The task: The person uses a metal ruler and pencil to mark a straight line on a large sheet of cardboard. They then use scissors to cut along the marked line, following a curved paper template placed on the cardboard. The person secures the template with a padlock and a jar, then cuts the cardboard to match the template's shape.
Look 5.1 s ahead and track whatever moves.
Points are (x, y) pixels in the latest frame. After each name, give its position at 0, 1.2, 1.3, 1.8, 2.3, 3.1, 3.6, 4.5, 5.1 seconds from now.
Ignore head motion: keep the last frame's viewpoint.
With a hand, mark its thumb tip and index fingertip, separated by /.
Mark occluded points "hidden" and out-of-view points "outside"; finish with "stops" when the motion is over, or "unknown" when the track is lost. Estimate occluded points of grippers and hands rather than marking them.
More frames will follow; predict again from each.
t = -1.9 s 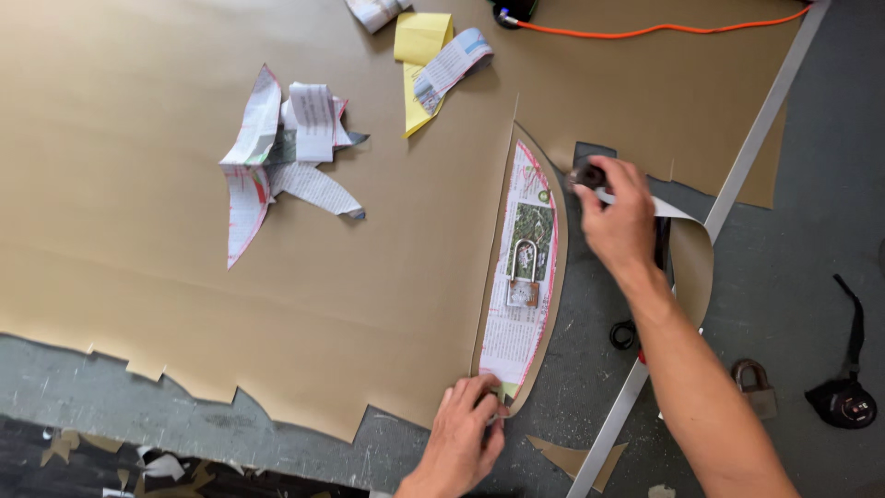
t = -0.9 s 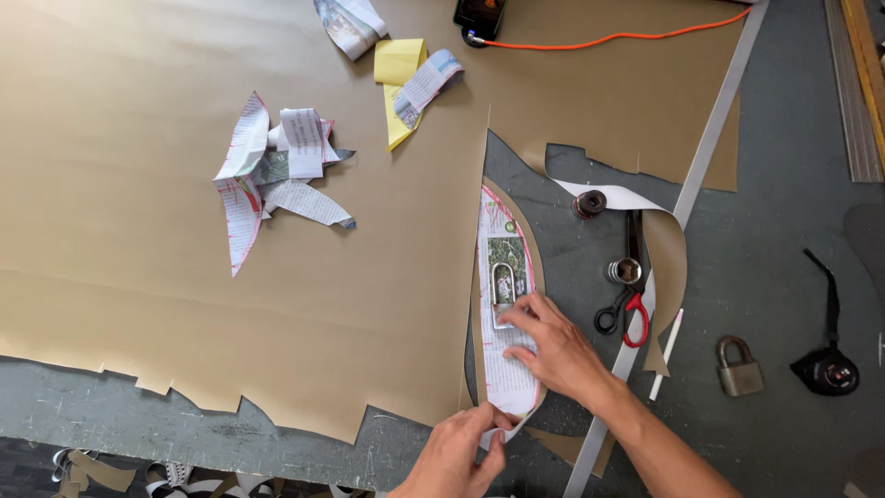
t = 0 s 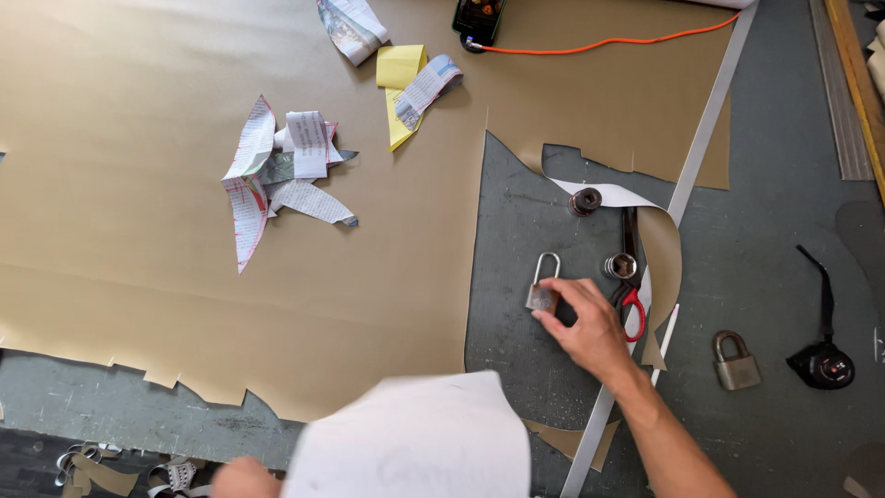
curved newspaper template with red edge: hidden (410, 251) (412, 241) (349, 257) (331, 239) (331, 239) (331, 239) (331, 239) (356, 223)
leaf-shaped tan cutout with white back: (412, 436) (437, 262) (436, 258) (418, 268) stops
white marking pencil: (665, 343) (699, 341) (676, 328) (474, 375) (483, 373) (425, 355) (412, 360) (533, 312) (597, 309)
left hand: (301, 435)/(294, 420) (396, 305)/(373, 286) (387, 295)/(372, 287) (331, 309)/(323, 308) (443, 355)/(422, 299) (410, 385)/(404, 287) (407, 389)/(403, 286) (416, 345)/(399, 280) (364, 272)/(330, 238)
right hand: (537, 316)/(544, 283) (686, 357)/(690, 328) (668, 351)/(671, 322) (478, 356)/(476, 346) (477, 359)/(472, 336) (419, 347)/(413, 333) (409, 348)/(400, 335) (496, 318)/(499, 318) (585, 328)/(609, 343)

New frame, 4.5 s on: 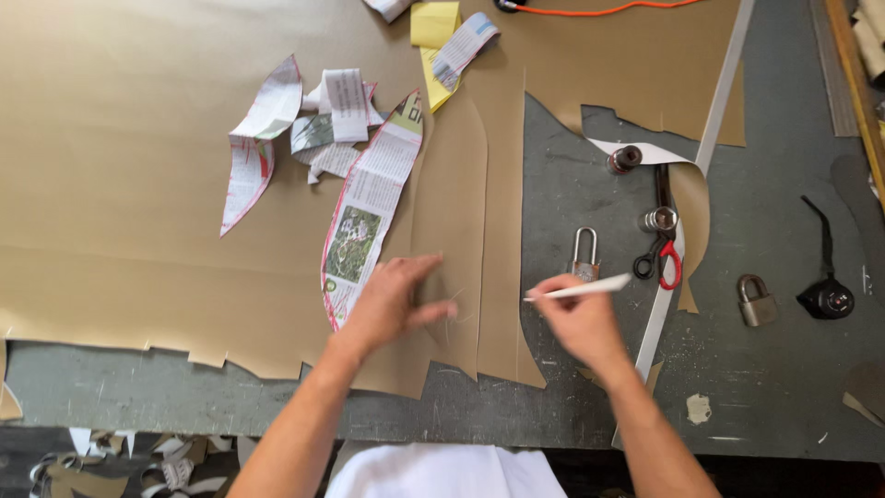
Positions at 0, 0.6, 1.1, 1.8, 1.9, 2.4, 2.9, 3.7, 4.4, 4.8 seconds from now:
curved newspaper template with red edge: (368, 205) (392, 192) (569, 278) outside outside outside hidden hidden hidden hidden
white marking pencil: (578, 289) (623, 290) (618, 324) stops
left hand: (453, 320)/(435, 253) (394, 244)/(361, 206) (574, 328)/(554, 285) (821, 398)/(811, 361) (872, 399)/(869, 363) (839, 405)/(840, 390) (696, 361)/(691, 348) outside (534, 422)/(539, 394) (242, 311)/(222, 288)
right hand: (533, 295)/(534, 295) (609, 308)/(629, 323) (572, 291)/(574, 259) outside outside outside unknown

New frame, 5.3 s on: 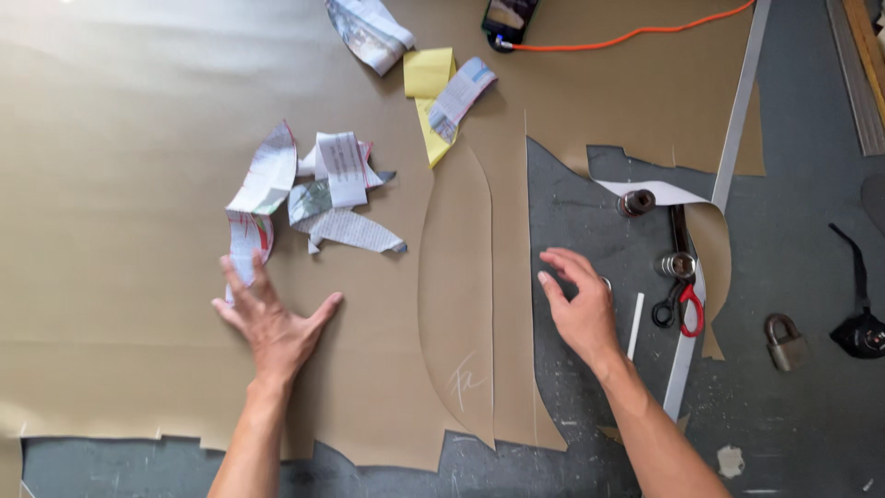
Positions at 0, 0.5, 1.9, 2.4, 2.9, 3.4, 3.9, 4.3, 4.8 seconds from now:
leaf-shaped tan cutout with white back: (458, 290) (458, 290) (454, 299) (521, 178) (458, 261) (459, 268) (480, 266) (490, 260) (527, 315)
bunch of newspaper pattern pieces: (307, 198) (343, 74) stops
folded newspaper piece: (371, 33) (373, 26) outside stops
left hand: (338, 299)/(248, 247) (386, 148)/(327, 85) (470, 175)/(463, 143) (525, 274)/(529, 255) (494, 414)/(490, 399) (440, 275)/(429, 239) (466, 265)/(462, 228) (475, 256)/(475, 221) (554, 337)/(562, 316)
right hand: (543, 274)/(543, 253) (551, 351)/(555, 327) (545, 350)/(549, 327) (549, 362)/(549, 340) (525, 361)/(512, 349) (516, 367)/(513, 349) (519, 373)/(525, 347) (523, 368)/(533, 341) (606, 360)/(635, 314)

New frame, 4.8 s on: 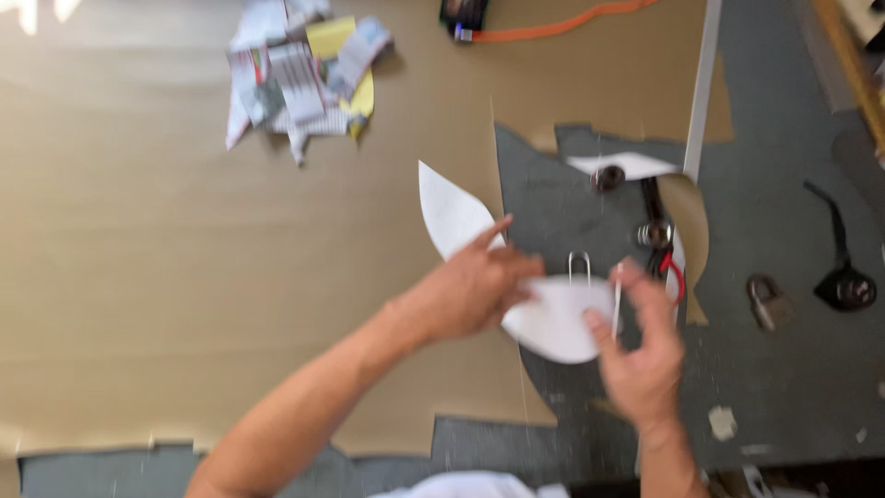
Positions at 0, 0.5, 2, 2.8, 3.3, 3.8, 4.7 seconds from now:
leaf-shaped tan cutout with white back: (512, 284) (468, 196) (459, 211) (459, 219) (461, 219) (468, 242) (469, 233)
left hand: (533, 301)/(539, 280) (437, 137)/(401, 88) (441, 228)/(436, 177) (441, 232)/(437, 179) (441, 234)/(438, 183) (452, 258)/(447, 209) (452, 260)/(450, 203)
right hand: (588, 317)/(612, 268) (488, 298)/(492, 276) (462, 331)/(471, 296) (462, 334)/(469, 299) (468, 334)/(474, 302) (483, 340)/(500, 297) (477, 345)/(497, 290)

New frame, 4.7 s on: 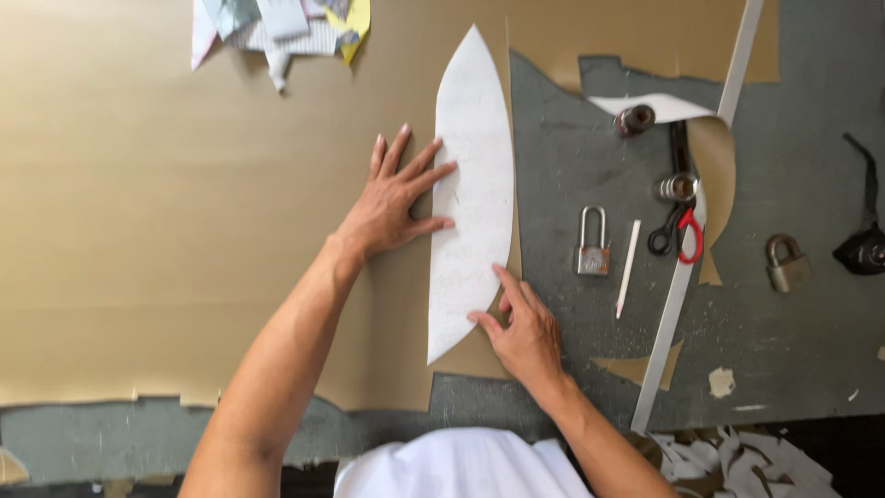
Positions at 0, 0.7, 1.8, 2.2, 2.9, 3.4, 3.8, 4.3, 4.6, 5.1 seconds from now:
dark metal socket: (635, 120) (635, 120) (635, 120) (635, 120) (635, 120) (635, 120) (632, 113) (496, 94) (527, 55) (527, 55)
silver long-shackle padlock: (593, 246) (593, 246) (591, 252) (597, 250) (488, 223) stops
shiny chrome socket: (678, 188) (678, 188) (678, 188) (678, 188) (678, 188) (678, 188) (678, 188) (678, 188) (697, 167) (635, 174)
left hand: (452, 226)/(455, 161) (454, 237)/(462, 170) (455, 243)/(463, 176) (456, 247)/(466, 177) (452, 248)/(463, 163) (458, 246)/(468, 159) (459, 250)/(469, 160) (457, 250)/(466, 164) (454, 245)/(462, 199) (460, 303)/(470, 273)
right hand: (470, 317)/(497, 262) (466, 328)/(495, 270) (577, 283)/(592, 250) (582, 277)/(594, 242) (481, 260)/(480, 225) (584, 167)/(601, 134) (623, 113)/(636, 80) (506, 119)/(520, 67) (669, 200)/(704, 165) (641, 198)/(649, 194)

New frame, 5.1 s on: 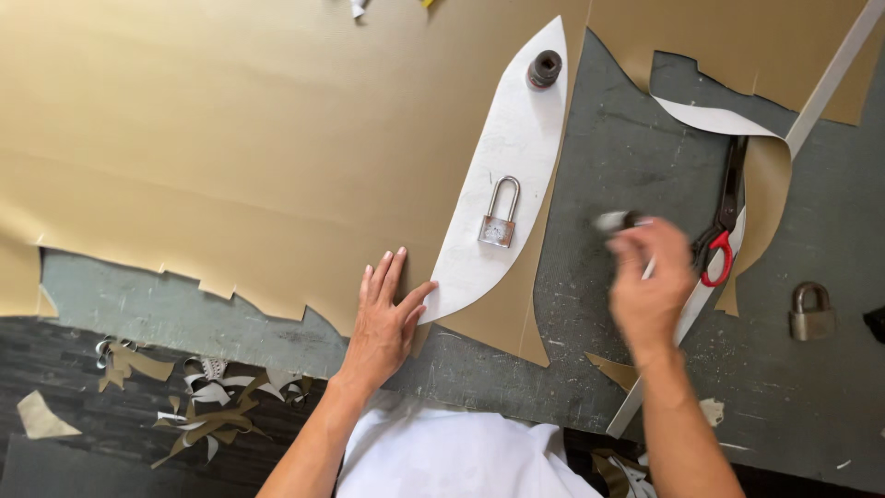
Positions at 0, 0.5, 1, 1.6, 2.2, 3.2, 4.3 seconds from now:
silver long-shackle padlock: (499, 219) (499, 224) (513, 185) (483, 224) stops
red and black handled scissors: (720, 225) (720, 225) (720, 225) (725, 253) (667, 340) (373, 451) (373, 442)
shiny chrome socket: (618, 221) (462, 297) (462, 297) (462, 297) (462, 297) hidden hidden
left hand: (416, 309)/(431, 282) (412, 320)/(418, 299) (414, 324)/(420, 305) (414, 334)/(419, 313) (379, 350)/(403, 334) (422, 357)/(479, 319) (417, 359)/(483, 317)
right hand: (618, 247)/(626, 244) (483, 284)/(484, 241) (522, 229)/(535, 191) (699, 280)/(723, 260) (632, 384)/(667, 345) outside/(347, 481) (323, 489)/(348, 481)

